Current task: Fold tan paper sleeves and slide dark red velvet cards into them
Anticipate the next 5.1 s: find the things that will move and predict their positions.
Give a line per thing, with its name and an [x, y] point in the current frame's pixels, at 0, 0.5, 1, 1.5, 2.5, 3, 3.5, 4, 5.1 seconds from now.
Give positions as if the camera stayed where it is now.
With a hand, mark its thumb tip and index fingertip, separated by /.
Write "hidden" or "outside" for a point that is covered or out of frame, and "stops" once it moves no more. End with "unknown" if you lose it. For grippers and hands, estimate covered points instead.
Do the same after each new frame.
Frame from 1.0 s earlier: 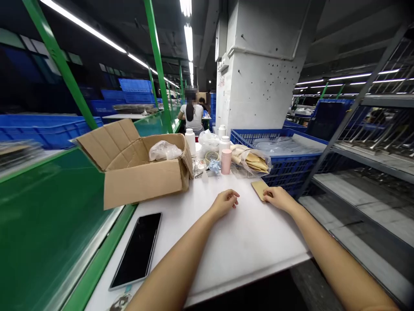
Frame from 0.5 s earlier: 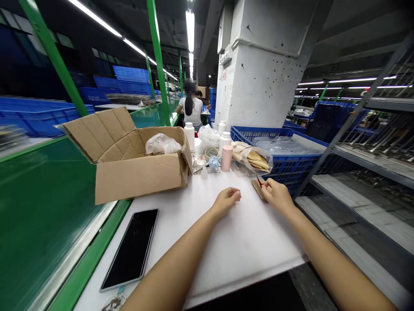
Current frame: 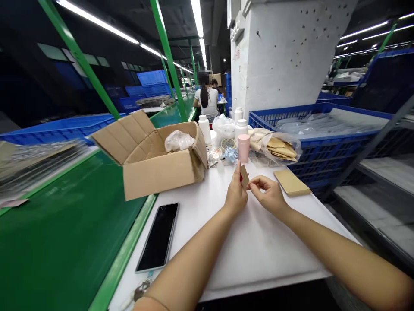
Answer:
tan-backed dark red card: [245, 177] [254, 182] [254, 184] [255, 184] [256, 185] [257, 186] [261, 196] [261, 196] [234, 188]
left hand: [246, 182]/[238, 162] [257, 187]/[255, 168] [255, 187]/[256, 168] [256, 187]/[256, 169] [259, 189]/[253, 167] [257, 188]/[256, 170] [256, 184]/[261, 180] [257, 183]/[260, 180] [228, 184]/[226, 168]
right hand: [250, 187]/[248, 187] [255, 188]/[253, 188] [256, 188]/[254, 188] [257, 189]/[254, 188] [256, 186]/[259, 187] [256, 183]/[258, 185] [258, 182]/[259, 184] [259, 182]/[260, 185] [278, 180]/[283, 172]

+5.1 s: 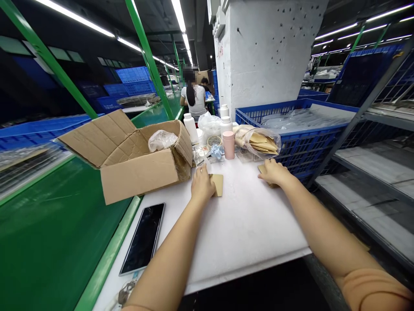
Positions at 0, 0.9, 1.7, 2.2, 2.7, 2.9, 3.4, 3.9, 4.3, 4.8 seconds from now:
tan-backed dark red card: [267, 173] [263, 170] [229, 172] [230, 171] [233, 171] [233, 169] [233, 172] stops
left hand: [212, 181]/[210, 165] [212, 197]/[225, 184] [230, 179]/[231, 170] [237, 182]/[232, 162] [236, 184]/[237, 163] [237, 184]/[235, 163] [240, 186]/[234, 164] stops
right hand: [260, 174]/[265, 165] [264, 173]/[264, 169] [244, 175]/[241, 176] [238, 179]/[235, 178] [238, 180]/[236, 180] stops

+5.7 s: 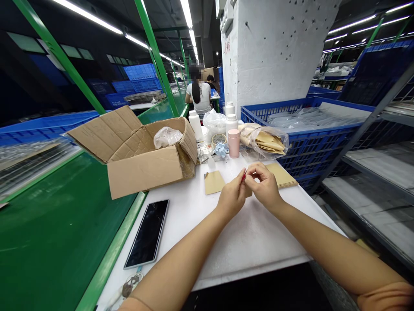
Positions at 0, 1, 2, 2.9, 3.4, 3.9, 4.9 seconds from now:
tan-backed dark red card: [247, 186] [247, 191] [247, 190] [246, 189] [228, 177] [212, 181] [216, 180]
tan-backed dark red card: [281, 175] [281, 175] [281, 175] [281, 175] [281, 175] [281, 175] [250, 163]
left hand: [245, 184]/[246, 167] [245, 178]/[243, 178] [244, 176]/[241, 178] [241, 178]/[238, 181] [221, 174]/[214, 163] [228, 184]/[231, 169] [241, 178]/[242, 172]
right hand: [247, 177]/[246, 179] [245, 174]/[248, 178] [245, 174]/[248, 178] [246, 172]/[246, 174] [236, 183]/[234, 181] [222, 187]/[219, 182] [258, 169]/[256, 171]

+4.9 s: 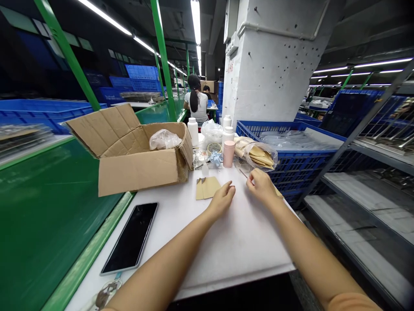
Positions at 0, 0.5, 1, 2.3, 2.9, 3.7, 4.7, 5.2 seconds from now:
tan-backed dark red card: [245, 174] [234, 180] [237, 180] [239, 184] [241, 200] [238, 196] [213, 183] [211, 183]
left hand: [234, 187]/[236, 182] [235, 190]/[228, 169] [237, 192]/[233, 170] [238, 191]/[238, 176] [241, 187]/[241, 188] [237, 186]/[236, 189] [224, 195]/[228, 187] [224, 196]/[227, 188]
right hand: [250, 180]/[248, 182] [236, 187]/[232, 187] [237, 189]/[234, 188] [237, 186]/[238, 187] [241, 183]/[243, 187] [238, 184]/[239, 185] unknown

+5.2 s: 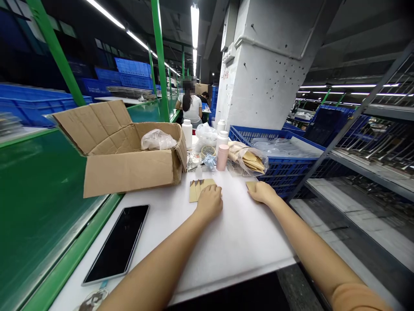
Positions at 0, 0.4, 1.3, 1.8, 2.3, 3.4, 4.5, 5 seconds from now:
tan-backed dark red card: [252, 187] [255, 189] [244, 177] [246, 179] [241, 187] [237, 198] [227, 188] [214, 186]
left hand: [218, 199]/[221, 192] [225, 198]/[230, 192] [231, 195]/[228, 175] [233, 196]/[230, 175] [231, 192]/[230, 176] [232, 189]/[233, 189] [199, 171]/[199, 171] [219, 206]/[219, 199]
right hand: [250, 191]/[255, 190] [253, 189]/[255, 192] [231, 190]/[229, 189] [233, 190]/[232, 191] [234, 188]/[234, 191] [233, 188]/[235, 188] [230, 185]/[230, 181] [219, 184]/[219, 179]

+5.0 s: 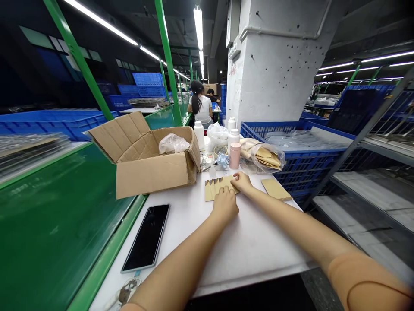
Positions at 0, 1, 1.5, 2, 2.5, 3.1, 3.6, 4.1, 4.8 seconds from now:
tan-backed dark red card: [276, 189] [259, 179] [238, 177] [244, 178] [245, 179] [245, 179] [247, 181] [248, 181] [246, 185]
left hand: [233, 203]/[233, 196] [240, 190]/[240, 184] [236, 188]/[232, 169] [243, 193]/[240, 172] [242, 193]/[242, 172] [242, 193]/[240, 172] [244, 195]/[239, 173] [244, 195]/[239, 172] [245, 191]/[243, 175]
right hand: [232, 181]/[233, 177] [262, 183]/[261, 186] [240, 185]/[237, 185] [244, 188]/[241, 187] [245, 188]/[243, 189] stops

